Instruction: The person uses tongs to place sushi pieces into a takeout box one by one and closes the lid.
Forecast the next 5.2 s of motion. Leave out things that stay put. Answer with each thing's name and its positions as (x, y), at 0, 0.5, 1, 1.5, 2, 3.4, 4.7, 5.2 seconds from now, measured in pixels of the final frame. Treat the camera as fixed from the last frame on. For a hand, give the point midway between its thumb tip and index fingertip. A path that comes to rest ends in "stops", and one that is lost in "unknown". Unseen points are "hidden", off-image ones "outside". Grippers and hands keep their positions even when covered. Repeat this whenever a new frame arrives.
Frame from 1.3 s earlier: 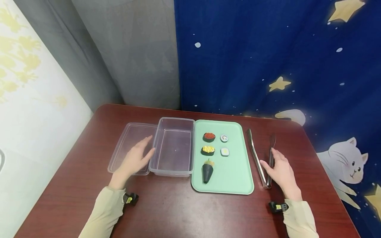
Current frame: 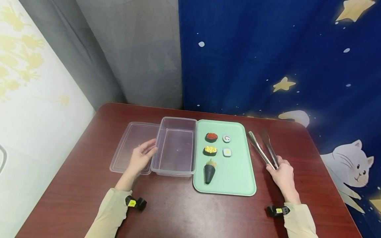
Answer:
metal tongs: (266, 154) (266, 147) (247, 141) (234, 143) (232, 144) (224, 130) (191, 131) (187, 132)
red roe sushi: (211, 138) (211, 138) (211, 138) (211, 138) (211, 138) (203, 124) (171, 129) (170, 133)
right hand: (270, 161) (268, 156) (254, 150) (241, 149) (239, 150) (233, 134) (198, 131) (195, 130)

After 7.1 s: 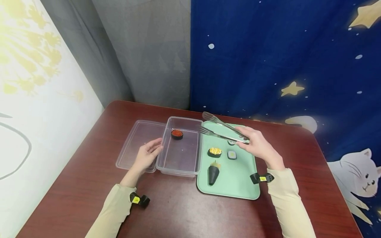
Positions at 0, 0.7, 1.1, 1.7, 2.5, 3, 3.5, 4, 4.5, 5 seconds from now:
metal tongs: (226, 131) (249, 140) (252, 145) (251, 147) (249, 148) (249, 144) (242, 137) (231, 131) (217, 130) (215, 130)
round white maki roll with dark center: (232, 142) (232, 142) (232, 142) (232, 142) (232, 140) (231, 135) (224, 128) (212, 123) (194, 135) (194, 135)
right hand: (233, 136) (256, 147) (259, 154) (258, 155) (256, 156) (256, 153) (250, 144) (239, 137) (223, 135) (222, 133)

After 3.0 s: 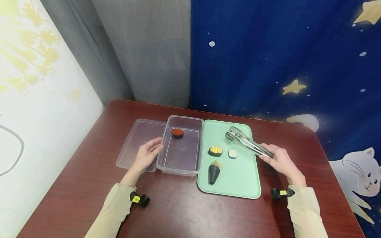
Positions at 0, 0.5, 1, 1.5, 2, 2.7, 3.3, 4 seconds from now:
metal tongs: (250, 143) (243, 136) (232, 130) (218, 129) (216, 129) (215, 129) (216, 130) (233, 141)
round white maki roll with dark center: (232, 134) (224, 127) (212, 122) (195, 134) stops
right hand: (257, 152) (251, 144) (240, 136) (224, 134) (222, 132) (222, 133) (224, 134) (243, 147)

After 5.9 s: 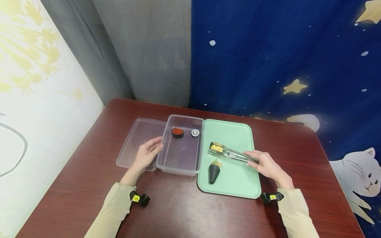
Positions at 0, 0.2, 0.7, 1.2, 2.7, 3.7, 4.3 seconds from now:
metal tongs: (235, 155) (236, 153) (241, 143) (229, 134) (195, 138) (207, 133) (231, 139)
yellow corn sushi: (217, 149) (219, 148) (222, 136) (210, 128) (173, 144) stops
right hand: (243, 160) (245, 158) (250, 148) (239, 138) (203, 137) (218, 136) (242, 145)

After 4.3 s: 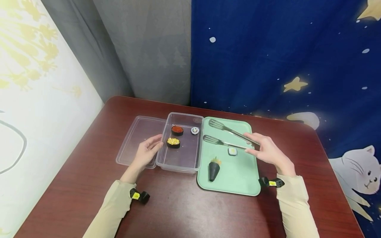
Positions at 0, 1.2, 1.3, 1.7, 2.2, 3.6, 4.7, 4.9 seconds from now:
metal tongs: (231, 137) (249, 158) (250, 158) (250, 159) (250, 157) (224, 132) (203, 134) (202, 135)
square white maki roll with pale center: (232, 151) (232, 151) (232, 151) (233, 151) (231, 149) (202, 126) (187, 137) (188, 139)
right hand: (242, 143) (258, 165) (259, 165) (259, 167) (260, 165) (233, 136) (213, 134) (212, 133)

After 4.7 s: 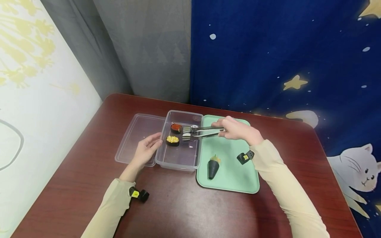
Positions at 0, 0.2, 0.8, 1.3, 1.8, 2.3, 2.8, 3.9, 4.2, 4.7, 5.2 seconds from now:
metal tongs: (203, 132) (202, 133) (199, 133) (199, 133) (200, 132) (212, 133) (227, 142) (241, 177) (236, 179) (233, 178) (233, 178)
right hand: (212, 132) (212, 131) (210, 129) (209, 129) (210, 130) (222, 133) (240, 148) (252, 185) (246, 188) stops

